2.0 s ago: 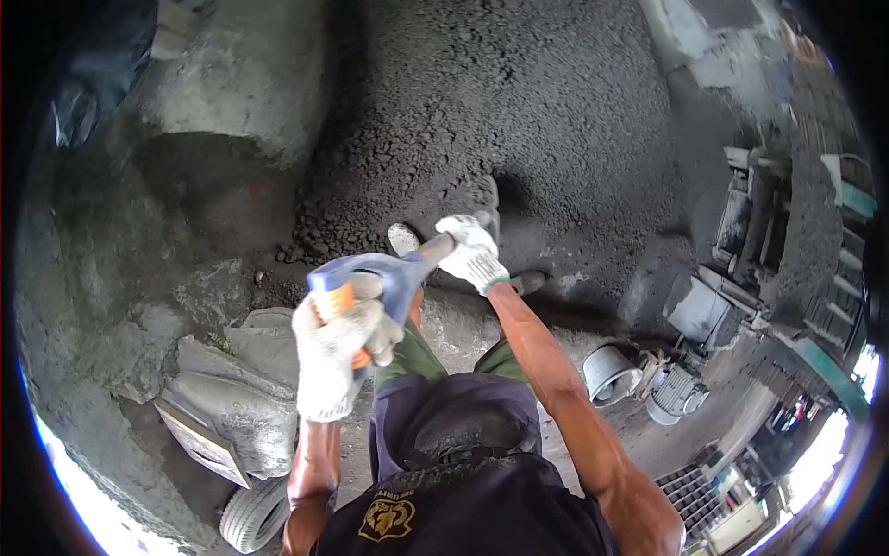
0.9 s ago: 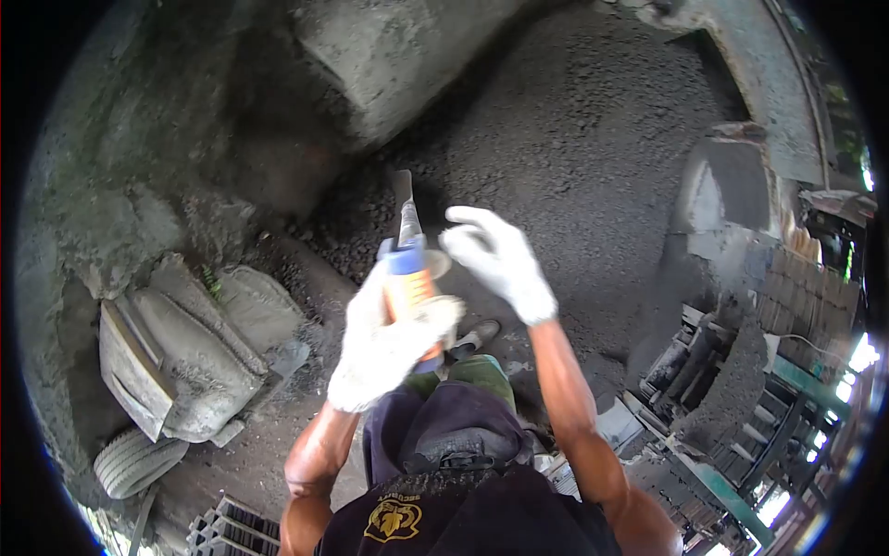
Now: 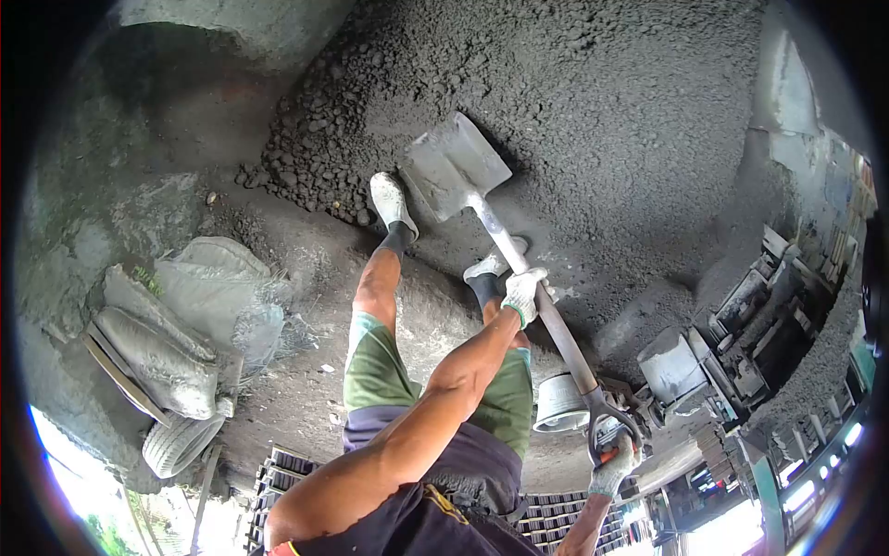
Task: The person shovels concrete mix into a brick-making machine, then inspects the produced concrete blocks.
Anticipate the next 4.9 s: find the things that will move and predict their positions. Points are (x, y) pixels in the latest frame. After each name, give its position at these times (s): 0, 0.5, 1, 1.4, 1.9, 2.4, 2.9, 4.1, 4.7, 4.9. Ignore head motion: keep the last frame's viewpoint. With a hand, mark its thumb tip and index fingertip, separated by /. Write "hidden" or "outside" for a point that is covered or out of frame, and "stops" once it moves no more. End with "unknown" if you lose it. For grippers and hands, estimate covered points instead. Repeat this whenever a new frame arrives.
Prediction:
metal shovel with blue and orange D-handle: (531, 284) (431, 194) (527, 288) (498, 207) (528, 258) (374, 217) (323, 470) (599, 359) (640, 44) (596, 58)
left hand: (544, 271)/(541, 272) (436, 171)/(437, 176) (545, 275)/(543, 276) (502, 181)/(500, 184) (548, 249)/(547, 250) (367, 179)/(369, 186) (411, 161)/(426, 205) (638, 380)/(631, 384) (656, 16)/(650, 15) (632, 40)/(628, 40)
right hand: (623, 433)/(627, 429) (604, 327)/(609, 324) (636, 427)/(638, 422) (612, 334)/(616, 332) (649, 401)/(650, 403) (599, 327)/(607, 323) unknown

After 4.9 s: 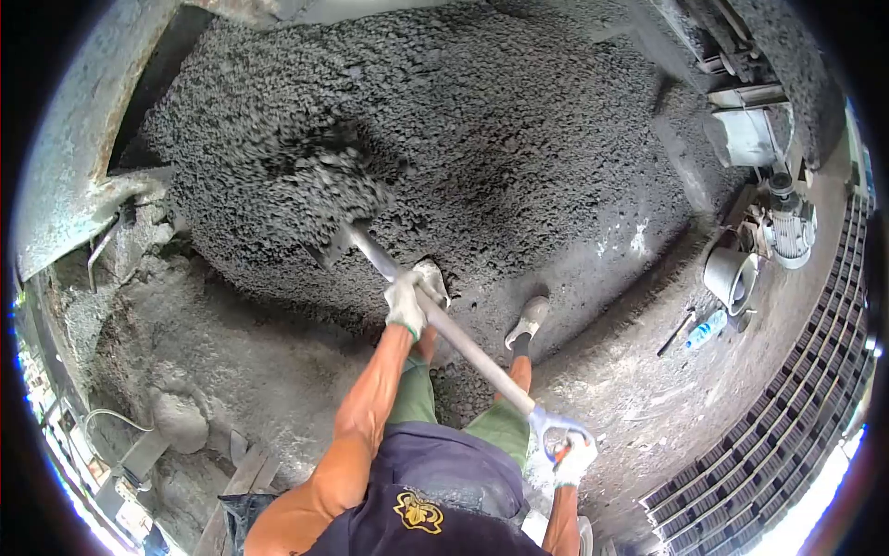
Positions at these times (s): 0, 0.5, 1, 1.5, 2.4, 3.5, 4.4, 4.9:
metal shovel with blue and orange D-handle: (438, 317) (482, 319) (621, 326) (388, 290) outside (365, 397) hidden (446, 349)
left hand: (420, 274)/(420, 281) (484, 299)/(482, 296) (637, 316)/(637, 320) (358, 252)/(359, 258) (440, 386)/(404, 376) (357, 294)/(346, 290) unknown
right hand: (572, 435)/(574, 435) (610, 443)/(612, 441) (712, 478)/(714, 474) (589, 366)/(592, 366) outside outside unknown

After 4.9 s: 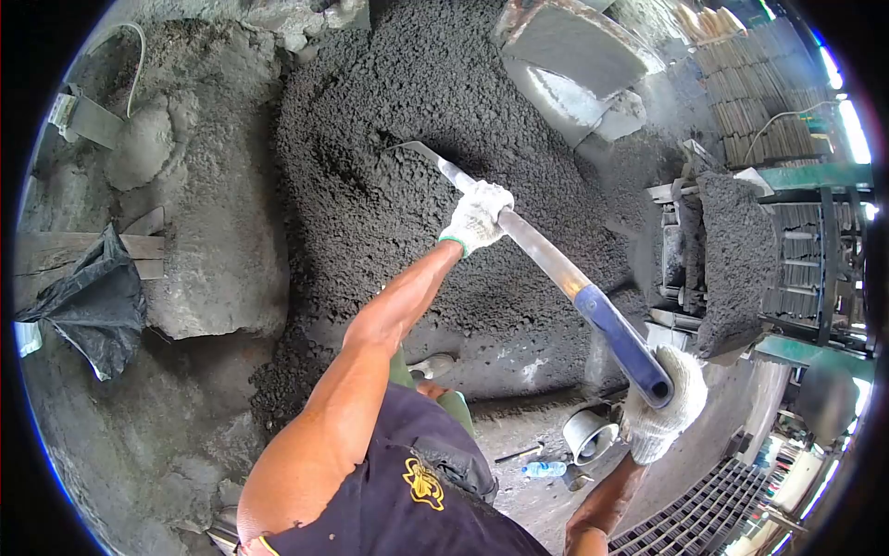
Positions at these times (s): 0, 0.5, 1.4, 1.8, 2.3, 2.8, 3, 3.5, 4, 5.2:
metal shovel with blue and orange D-handle: (521, 234) (732, 199) (588, 291) (606, 126) (413, 145) (507, 77) (430, 94) (484, 215) (546, 115) (564, 338)
left hand: (508, 220)/(507, 214) (711, 203)/(720, 195) (570, 269)/(571, 263) (580, 119)/(606, 104) (415, 142)/(417, 133) (508, 79)/(518, 65) (437, 95)/(439, 89) (486, 197)/(487, 188) (533, 120)/(542, 113) (540, 270)/(551, 259)

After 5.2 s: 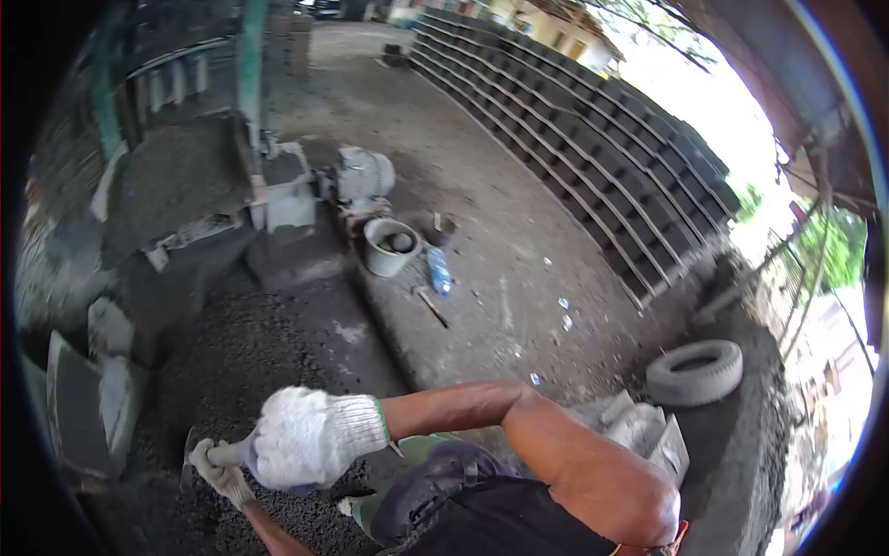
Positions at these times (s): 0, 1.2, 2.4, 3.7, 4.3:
metal shovel with blue and orange D-handle: (233, 453) (247, 494) (260, 452) (261, 500) (268, 479)
left hand: (219, 450)/(207, 443) (228, 489)/(221, 489) (244, 455)/(239, 453) (240, 479)/(246, 476) (244, 476)/(246, 475)
right hand: (318, 474)/(300, 461) (312, 494)/(292, 480) (295, 431)/(284, 401) (389, 490)/(350, 478) (397, 372)/(387, 352)

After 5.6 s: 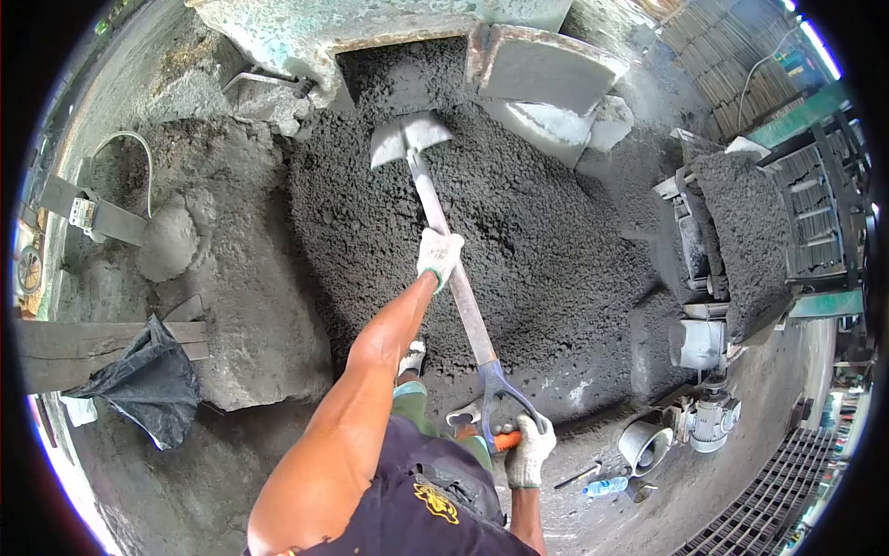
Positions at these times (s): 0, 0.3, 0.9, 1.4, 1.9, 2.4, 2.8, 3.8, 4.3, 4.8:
metal shovel with blue and orange D-handle: (453, 272) (474, 324) (416, 277) (462, 358) (491, 387) (618, 422) (596, 374) (596, 361) (583, 368) (579, 381)
left hand: (454, 238)/(439, 240) (480, 298)/(461, 294) (416, 246)/(408, 248) (459, 324)/(440, 324) (501, 355)/(494, 361) (602, 377)/(590, 389) (361, 445)/(361, 453) (421, 476)/(422, 474) (446, 486)/(447, 482) (465, 485)/(466, 482)
right hand: (522, 417)/(526, 413) (536, 466)/(538, 464) (496, 404)/(495, 397) (540, 473)/(539, 471) (604, 517)/(607, 506) (734, 491)/(748, 478) (675, 340)/(669, 345) (607, 335)/(620, 316) (598, 331)/(615, 309) (595, 347)/(624, 312)

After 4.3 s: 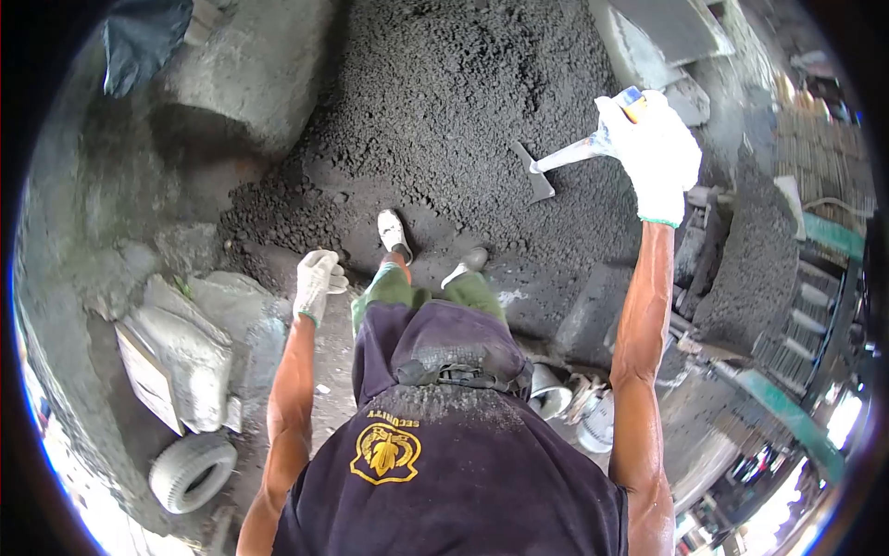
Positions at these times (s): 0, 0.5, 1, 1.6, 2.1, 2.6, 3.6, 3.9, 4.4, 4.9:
metal shovel with blue and orange D-handle: (569, 154) (556, 168) (545, 163) (515, 153) (467, 136) (400, 135) (377, 145) (369, 146) (362, 154) (368, 176)
left hand: (333, 255)/(336, 255) (353, 274)/(356, 274) (337, 286)/(341, 286) (289, 293)/(293, 293) (244, 273)/(249, 274) (229, 274)/(235, 273) (241, 307)/(247, 308) (247, 320)/(253, 320) (230, 308)/(236, 308) (221, 300)/(226, 299)
right hand: (608, 113)/(634, 109) (600, 115)/(643, 114) (604, 102)/(648, 101) (544, 85)/(591, 83) (501, 67)/(548, 63) (403, 64)/(438, 53) (350, 64)/(372, 52) (332, 61)/(356, 49) (331, 70)/(354, 65) (333, 89)/(355, 83)

